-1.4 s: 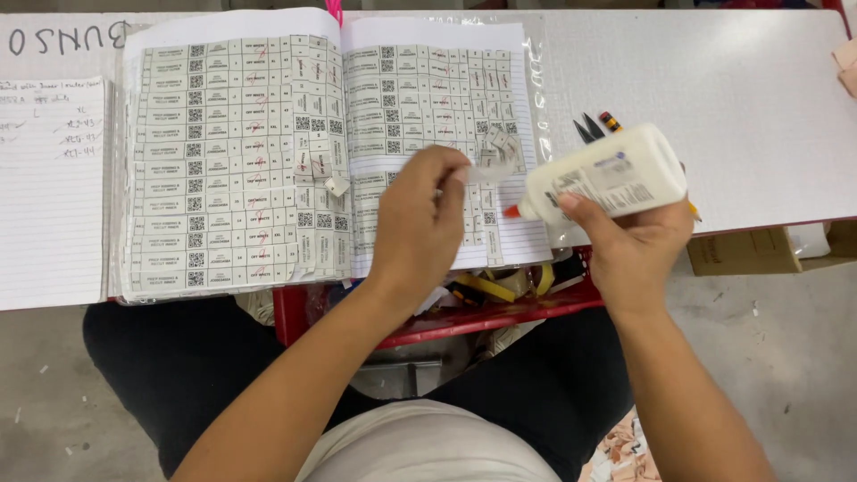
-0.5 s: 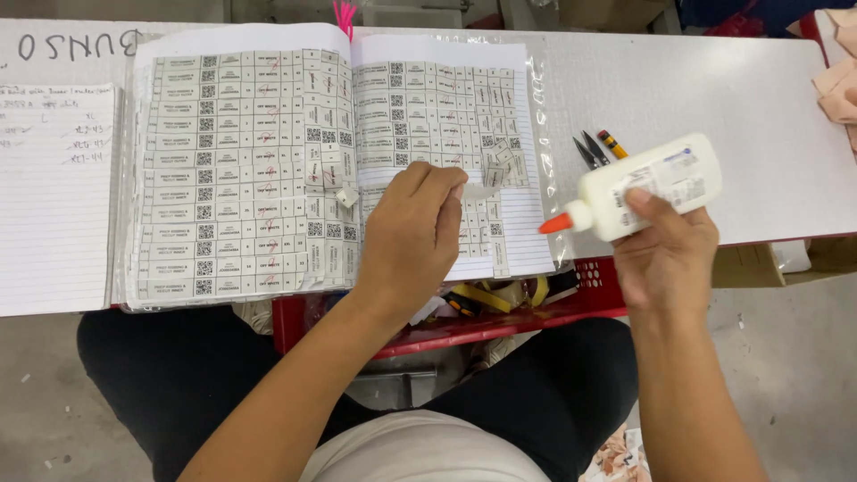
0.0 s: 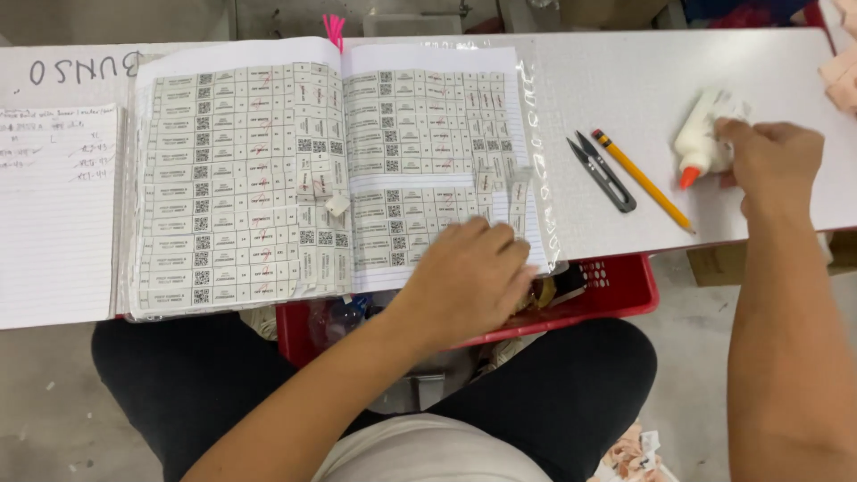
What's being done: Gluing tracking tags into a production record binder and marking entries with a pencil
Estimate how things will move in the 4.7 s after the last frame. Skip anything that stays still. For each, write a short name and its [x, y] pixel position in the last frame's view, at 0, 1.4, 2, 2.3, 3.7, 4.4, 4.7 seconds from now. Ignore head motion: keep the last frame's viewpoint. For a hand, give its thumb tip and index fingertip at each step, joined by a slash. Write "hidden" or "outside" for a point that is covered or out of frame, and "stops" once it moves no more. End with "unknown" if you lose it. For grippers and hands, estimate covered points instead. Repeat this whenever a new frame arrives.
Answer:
white glue bottle with orange tip: [708, 131] [721, 111] stops
narrow paper tracking tag: [518, 201] [515, 167] [516, 167] [516, 169] hidden [525, 177] [525, 177]
left hand: [528, 263]/[513, 260] [502, 158]/[502, 169] [499, 162]/[500, 168] [502, 159]/[503, 165] [516, 251]/[503, 184] [496, 260]/[497, 202] [544, 274]/[509, 221]
right hand: [719, 119]/[743, 142] [513, 265]/[505, 258] [508, 279]/[505, 265] [513, 275]/[505, 261] [557, 239]/[531, 204] [751, 147]/[744, 115] [670, 161]/[658, 127]

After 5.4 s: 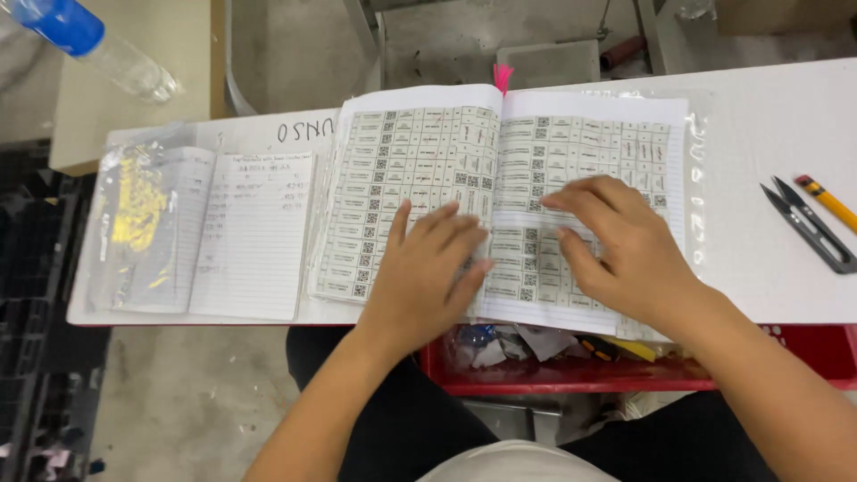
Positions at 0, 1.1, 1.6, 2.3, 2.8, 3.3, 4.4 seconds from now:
left hand: [489, 260]/[484, 233] [494, 287]/[471, 229] [494, 281]/[469, 223] [495, 280]/[466, 231] [496, 283]/[463, 228] stops
right hand: [562, 230]/[547, 201] [514, 177]/[472, 179] [517, 195]/[477, 202] [512, 203]/[482, 206] [514, 191]/[474, 183] [513, 199]/[477, 197] [510, 193]/[476, 199]

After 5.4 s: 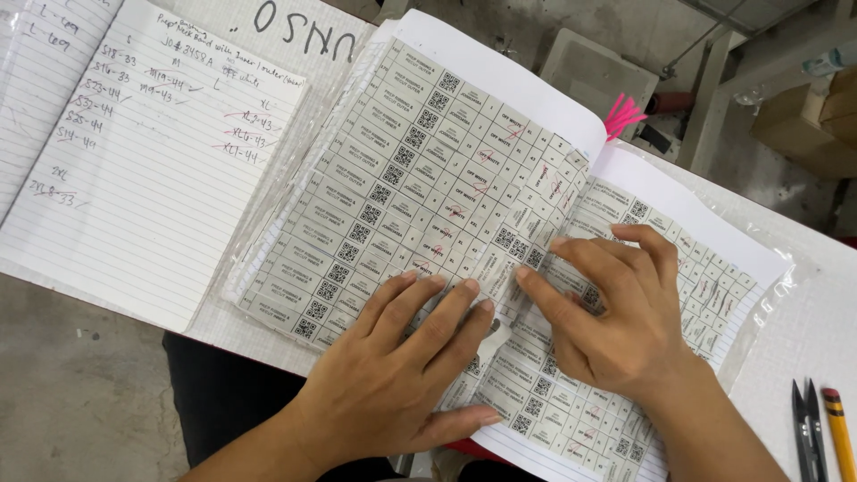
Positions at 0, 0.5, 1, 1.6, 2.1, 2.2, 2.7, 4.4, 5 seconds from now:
white glue bottle with orange tip: hidden hidden hidden hidden hidden hidden hidden [658, 445] [585, 476]
left hand: [504, 416]/[487, 313] [503, 412]/[485, 321] [503, 417]/[497, 315] outside/[493, 322] [446, 377]/[486, 297] [472, 333]/[474, 312] [495, 288]/[512, 294] outside outside
right hand: [565, 290]/[521, 272] [604, 263]/[552, 245] [550, 318]/[504, 305] [745, 211]/[706, 196] [708, 447]/[683, 414] [546, 437]/[556, 356] [523, 306]/[519, 306] [715, 476]/[680, 404] outside/[589, 429]

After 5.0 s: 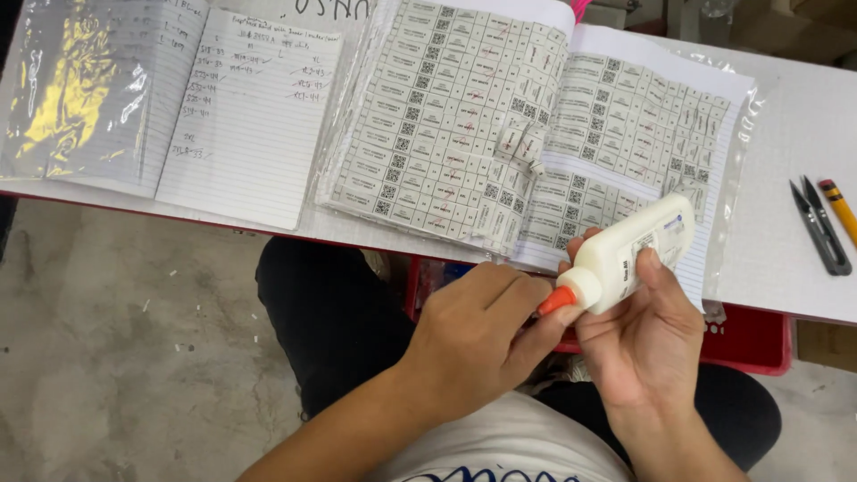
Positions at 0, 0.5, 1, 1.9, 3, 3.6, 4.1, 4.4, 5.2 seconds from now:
white glue bottle with orange tip: [629, 254] [625, 240] [569, 242] [712, 223] [766, 242] [660, 307] [684, 315] [724, 317] outside
left hand: [571, 322]/[546, 301] [479, 217]/[477, 218] [479, 230]/[472, 228] [437, 269]/[456, 249] [546, 292]/[545, 263] [629, 342]/[618, 324] [661, 341]/[653, 324] [672, 333]/[652, 320] [676, 199]/[709, 174]
right hand: [646, 257]/[625, 231] [587, 256]/[642, 210] [528, 249]/[566, 228] [724, 228]/[779, 173] [763, 251]/[768, 209] [682, 312]/[673, 276] [702, 322]/[695, 282] [743, 328]/[741, 280] outside

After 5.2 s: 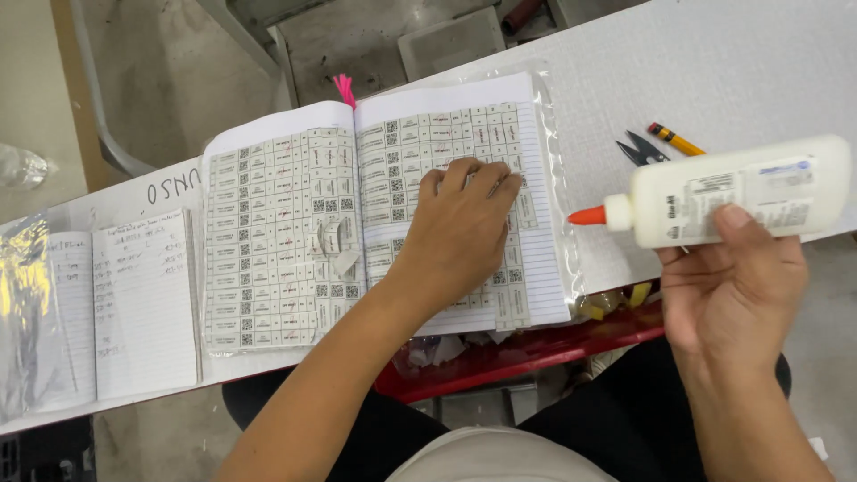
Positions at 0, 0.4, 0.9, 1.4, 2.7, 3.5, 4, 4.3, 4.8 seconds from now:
white glue bottle with orange tip: [730, 193] [662, 146] [597, 187] [551, 216] [683, 174] [680, 160] [632, 186] [654, 163] [640, 146]
left hand: [496, 217]/[514, 182] [489, 262]/[518, 239] [506, 307]/[518, 290] [503, 312]/[512, 293] [496, 211]/[508, 176] [508, 185]/[497, 137] [423, 272]/[418, 255] [481, 217]/[472, 165] [452, 203]/[460, 190]
right hand: [716, 212]/[753, 173] [654, 164]/[673, 130] [577, 219]/[601, 186] [532, 246]/[555, 211] [671, 189]/[701, 151] [665, 176]/[698, 138] [626, 202]/[651, 150] [642, 183]/[676, 131] [631, 159]/[662, 119]

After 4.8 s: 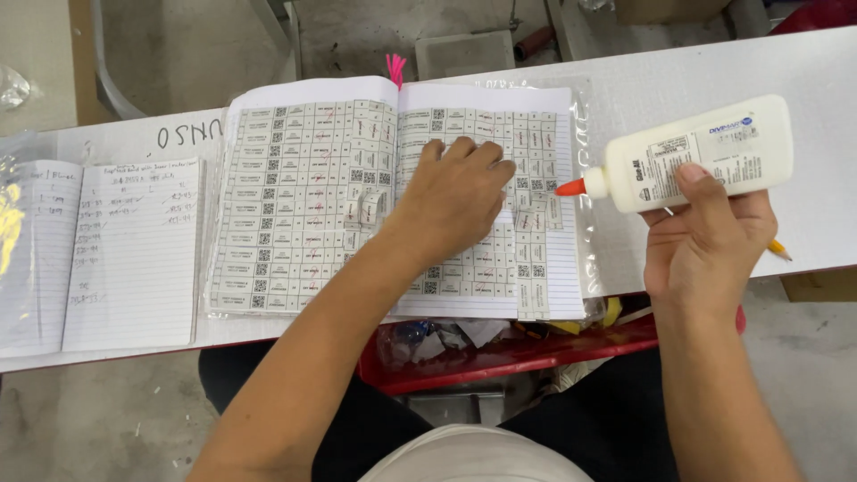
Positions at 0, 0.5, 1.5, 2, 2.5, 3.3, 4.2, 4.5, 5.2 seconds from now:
white glue bottle with orange tip: [691, 155] [719, 149] [823, 333] outside hidden hidden hidden hidden hidden
clear plastic sleeve: [19, 241] [19, 241] [19, 241] [47, 231] [76, 220] [84, 199] stops
left hand: [491, 190]/[499, 179] [507, 200]/[530, 176] [416, 451]/[439, 402] [249, 296]/[255, 245] [69, 321]/[72, 275] [395, 229]/[397, 194] [565, 295]/[573, 260] [283, 284]/[278, 254] [232, 277]/[225, 239]
right hand: [685, 164]/[712, 135] [719, 155]/[733, 132] unknown

